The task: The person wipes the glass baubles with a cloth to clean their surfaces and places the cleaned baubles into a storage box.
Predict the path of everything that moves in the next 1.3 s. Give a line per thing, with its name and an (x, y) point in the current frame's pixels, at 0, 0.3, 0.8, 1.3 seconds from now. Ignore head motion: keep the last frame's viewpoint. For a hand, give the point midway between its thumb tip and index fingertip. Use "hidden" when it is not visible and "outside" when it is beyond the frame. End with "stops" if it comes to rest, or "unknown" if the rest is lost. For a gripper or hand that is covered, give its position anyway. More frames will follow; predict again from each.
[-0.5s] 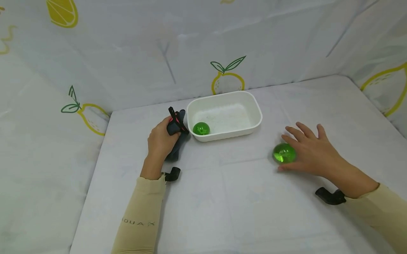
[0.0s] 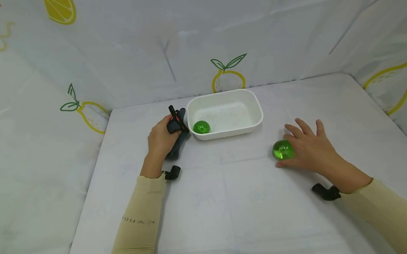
dark grey and pink cloth: (177, 131) (177, 130) (176, 130) (156, 118)
green glass bauble: (283, 150) (282, 149) (280, 150) (276, 134)
right hand: (287, 153) (287, 150) (287, 151) (277, 138)

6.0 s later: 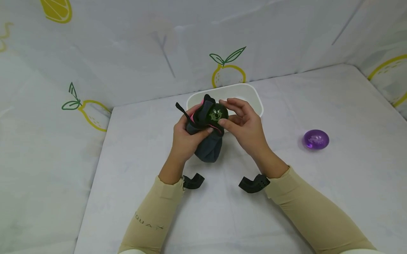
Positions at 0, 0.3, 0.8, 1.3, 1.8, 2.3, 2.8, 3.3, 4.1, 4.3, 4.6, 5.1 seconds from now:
left hand: (211, 116) (212, 116) (212, 117) (213, 119) (210, 115) (206, 114) (202, 112) (208, 114) (212, 115) (210, 115) (207, 115) (201, 112)
right hand: (229, 111) (228, 112) (226, 114) (225, 113) (225, 114) (223, 119) (221, 116) (223, 119) (220, 125) (224, 121) (224, 119) (225, 117)

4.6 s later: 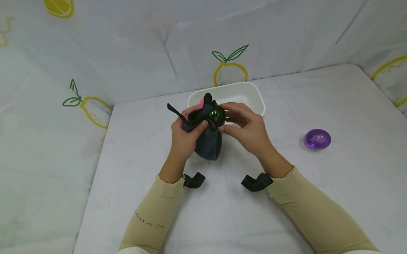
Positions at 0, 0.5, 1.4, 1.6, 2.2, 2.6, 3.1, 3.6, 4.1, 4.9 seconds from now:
green glass bauble: (216, 115) (216, 113) (217, 115) (217, 114) (225, 116) (221, 116) (220, 116) (222, 119) (219, 116) (221, 114)
left hand: (209, 113) (203, 110) (215, 117) (216, 117) (215, 119) (218, 118) (213, 119) (216, 117) (214, 113) (217, 116)
right hand: (226, 117) (227, 116) (230, 112) (230, 112) (234, 106) (231, 109) (231, 109) (231, 112) (227, 117) (230, 113)

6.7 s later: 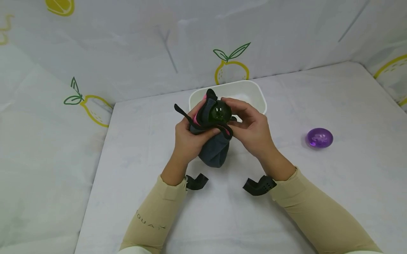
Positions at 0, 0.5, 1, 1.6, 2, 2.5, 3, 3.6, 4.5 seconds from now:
left hand: (217, 114) (213, 117) (219, 119) (211, 112) (217, 114) (219, 116) (224, 122) stops
right hand: (230, 115) (235, 111) (233, 109) (233, 111) (232, 117) (233, 109) (239, 111) (232, 111) (240, 109)

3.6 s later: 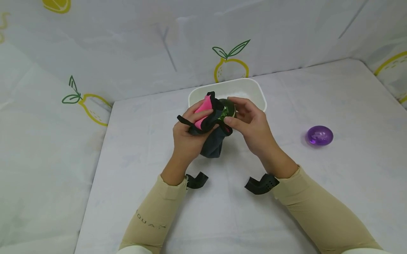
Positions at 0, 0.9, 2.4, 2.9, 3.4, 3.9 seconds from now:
dark grey and pink cloth: (210, 127) (212, 129) (211, 130) (211, 129) (209, 128) (214, 134)
green glass bauble: (226, 111) (224, 114) (224, 113) (221, 113) (222, 111) (226, 119)

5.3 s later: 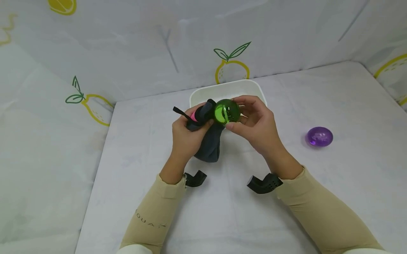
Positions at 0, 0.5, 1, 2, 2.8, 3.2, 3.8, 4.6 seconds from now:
dark grey and pink cloth: (206, 131) (208, 128) (214, 123) (215, 129) (213, 130) (212, 134) (209, 132) (206, 132)
green glass bauble: (227, 112) (223, 113) (229, 108) (224, 112) (222, 115) (222, 115) (222, 117) (219, 124)
left hand: (214, 112) (210, 109) (221, 117) (213, 114) (220, 119) (217, 122) (212, 116) (207, 111)
right hand: (235, 113) (232, 116) (238, 111) (233, 112) (231, 118) (232, 119) (231, 117) (226, 127)

